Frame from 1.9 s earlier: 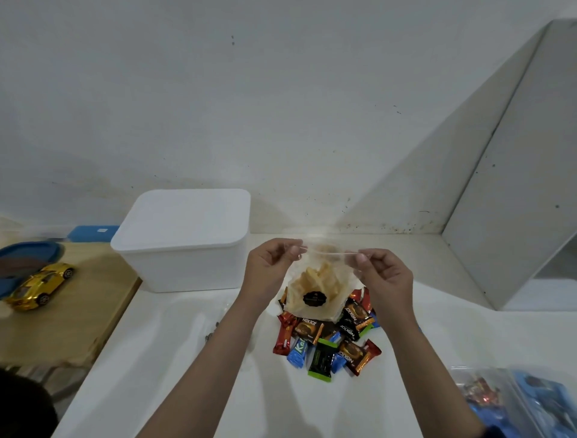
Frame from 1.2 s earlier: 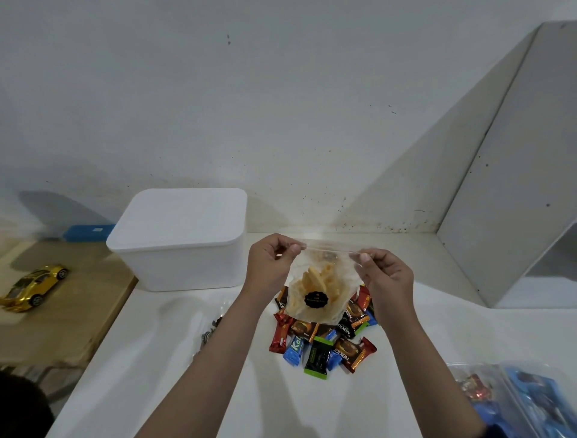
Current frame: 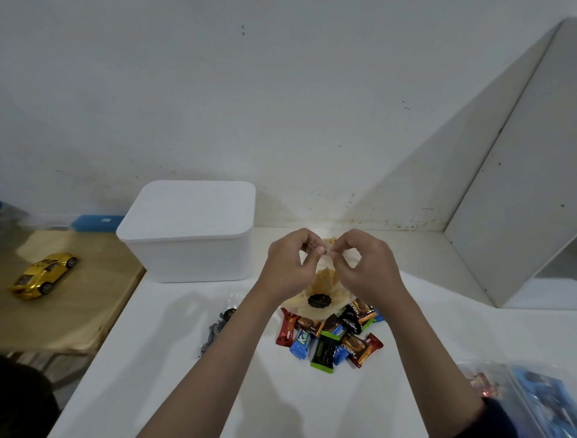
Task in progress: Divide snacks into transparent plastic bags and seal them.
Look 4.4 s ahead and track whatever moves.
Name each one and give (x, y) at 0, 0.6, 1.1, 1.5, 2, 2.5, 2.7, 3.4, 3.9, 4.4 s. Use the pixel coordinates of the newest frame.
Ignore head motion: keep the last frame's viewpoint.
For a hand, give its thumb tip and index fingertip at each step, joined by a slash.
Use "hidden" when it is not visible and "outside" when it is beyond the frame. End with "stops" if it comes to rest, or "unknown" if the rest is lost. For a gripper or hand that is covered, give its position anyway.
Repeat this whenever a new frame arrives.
clear bag of yellow snack sticks: (321, 289) (316, 291) (318, 291) (317, 287) (329, 288) (328, 286) (331, 283) (334, 286) (329, 286) (329, 288)
left hand: (323, 248)/(327, 249) (317, 247)/(317, 249) (325, 249)/(325, 249) (330, 241)/(327, 243) (322, 244)/(322, 244) (330, 242)/(330, 248) (332, 242)/(331, 248) (337, 241)/(336, 245) (336, 236)/(336, 237) (337, 239)/(333, 244)
right hand: (332, 253)/(331, 255) (328, 254)/(329, 253) (337, 257)/(335, 256) (334, 249)/(333, 249) (344, 252)/(345, 254) (342, 249)/(338, 249) (341, 248)/(338, 248) (351, 247)/(350, 247) (345, 245)/(343, 246) (342, 243)/(339, 244)

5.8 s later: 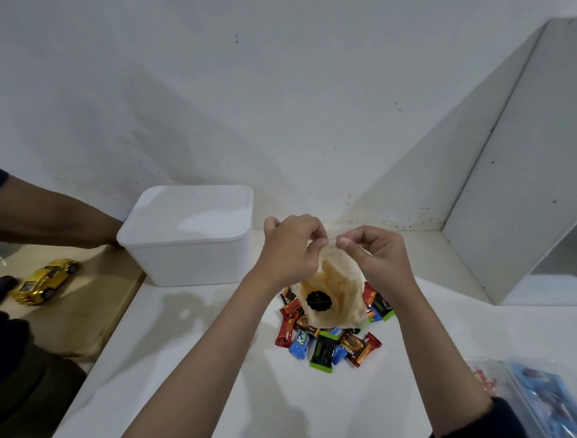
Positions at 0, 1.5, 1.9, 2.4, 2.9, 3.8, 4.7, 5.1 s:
clear bag of yellow snack sticks: (329, 289) (321, 307) (306, 316) (282, 372) (286, 358) stops
clear bag of small golden crackers: hidden (329, 252) (329, 252) (329, 252) (329, 252) (336, 240) (336, 212) (355, 229)
left hand: (323, 236)/(324, 242) (312, 264)/(302, 272) (281, 242)/(286, 262) (282, 351)/(261, 350) (295, 313)/(276, 299) (330, 267)/(326, 254) (324, 190)/(328, 189) (321, 183)/(315, 185)
right hand: (337, 240)/(337, 242) (317, 266)/(320, 271) (320, 293)/(320, 292) (309, 350)/(311, 360) (333, 293)/(335, 294) (357, 263)/(357, 262) (359, 200)/(357, 200) (370, 192)/(371, 197)

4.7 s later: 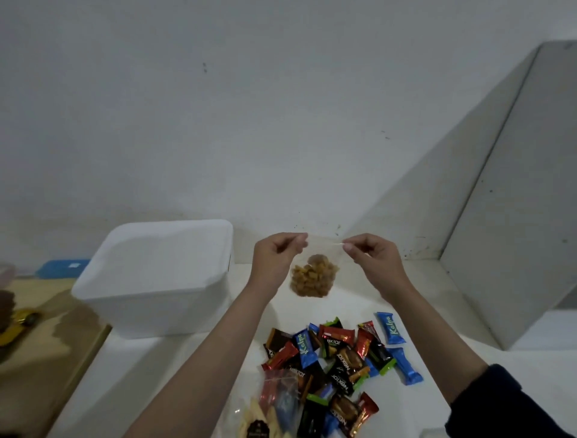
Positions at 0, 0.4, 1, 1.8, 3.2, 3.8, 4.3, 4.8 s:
clear bag of small golden crackers: (315, 271) (333, 308) (332, 334) (304, 337) (302, 348) (301, 344) (303, 338) (270, 340)
left hand: (303, 237)/(308, 236) (295, 237)/(289, 238) (311, 267)/(327, 265) (294, 253)/(300, 261) (306, 265)/(304, 269) (295, 262)/(293, 266) (280, 260)/(296, 265) (271, 266)/(291, 274)
right hand: (344, 246)/(343, 245) (354, 248)/(355, 255) (361, 265)/(356, 254) (337, 264)/(342, 251) (311, 270)/(334, 260) (322, 266)/(350, 257) (338, 259)/(339, 235) (313, 279)/(311, 259)

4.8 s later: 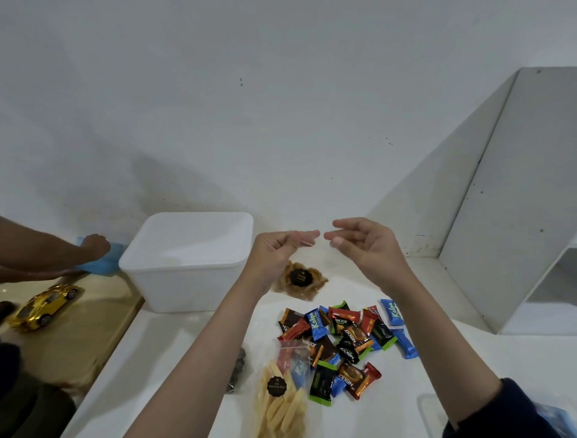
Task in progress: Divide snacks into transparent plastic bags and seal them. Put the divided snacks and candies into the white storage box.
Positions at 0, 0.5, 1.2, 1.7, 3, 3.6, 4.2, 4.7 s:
clear bag of small golden crackers: (302, 275) (325, 317) (331, 315) (329, 347) (361, 427) stops
left hand: (299, 230)/(313, 239) (307, 258)/(300, 272) (323, 287)/(322, 288) (307, 295)/(297, 302) (322, 399)/(313, 381) (165, 261)/(132, 263) (137, 257)/(121, 263) (117, 259)/(109, 253)
right hand: (332, 239)/(331, 224) (328, 287)/(325, 283) (337, 284)/(335, 279) (344, 322)/(338, 320) (355, 383)/(361, 358) (251, 254)/(262, 247) (238, 244)/(257, 240) (239, 244)/(248, 239)

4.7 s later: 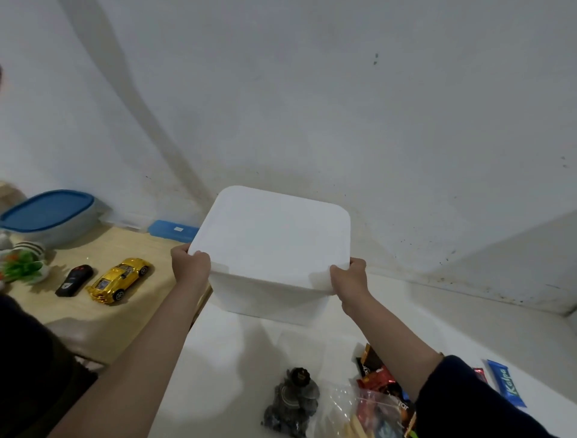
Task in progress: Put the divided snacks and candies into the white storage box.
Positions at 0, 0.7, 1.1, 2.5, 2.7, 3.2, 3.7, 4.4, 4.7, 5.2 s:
clear bag of yellow snack sticks: (365, 420) (365, 420) (365, 420) (365, 420) (365, 420) outside outside (257, 375) (246, 362) (273, 281)
clear bag of small golden crackers: outside outside outside outside outside outside outside (340, 381) (322, 378) (340, 357)
clear bag of dark cookies: (293, 397) (293, 397) (293, 397) (293, 397) (293, 397) (293, 397) (293, 397) (293, 397) (336, 413) (339, 326)
white storage box lid: (273, 237) (208, 422) outside (227, 426) (238, 422) outside stops
left hand: (199, 259)/(191, 249) outside outside outside/(157, 430) (228, 426)/(208, 410) outside/(328, 429) outside (259, 364)/(230, 370) (247, 352)/(224, 356) (268, 276)/(260, 276)
right hand: (335, 267)/(344, 261) outside/(303, 429) outside outside outside outside outside (332, 371)/(345, 375) (315, 375)/(340, 358) (336, 359)/(350, 345)

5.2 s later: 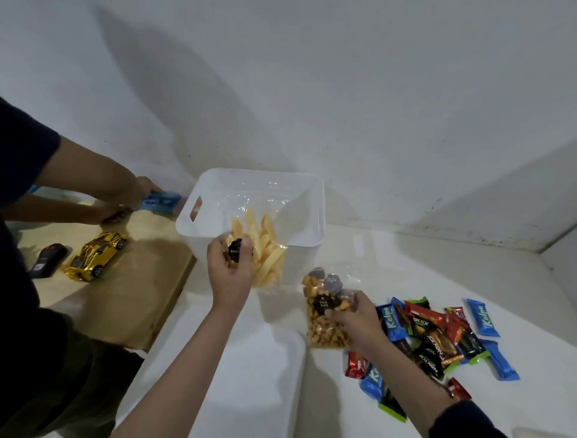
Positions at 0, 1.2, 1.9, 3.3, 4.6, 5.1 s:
clear bag of yellow snack sticks: (256, 244) (300, 226) hidden (313, 226) hidden hidden
clear bag of small golden crackers: (328, 312) (388, 222) (279, 202) (283, 220) hidden hidden
clear bag of dark cookies: (326, 283) (356, 207) (289, 177) hidden hidden hidden
left hand: (248, 240)/(242, 240) (300, 218)/(286, 232) (260, 168)/(265, 179) (318, 202)/(313, 200) outside outside
right hand: (324, 313)/(338, 299) (382, 210)/(390, 195) (274, 189)/(292, 185) (338, 219)/(357, 200) outside outside

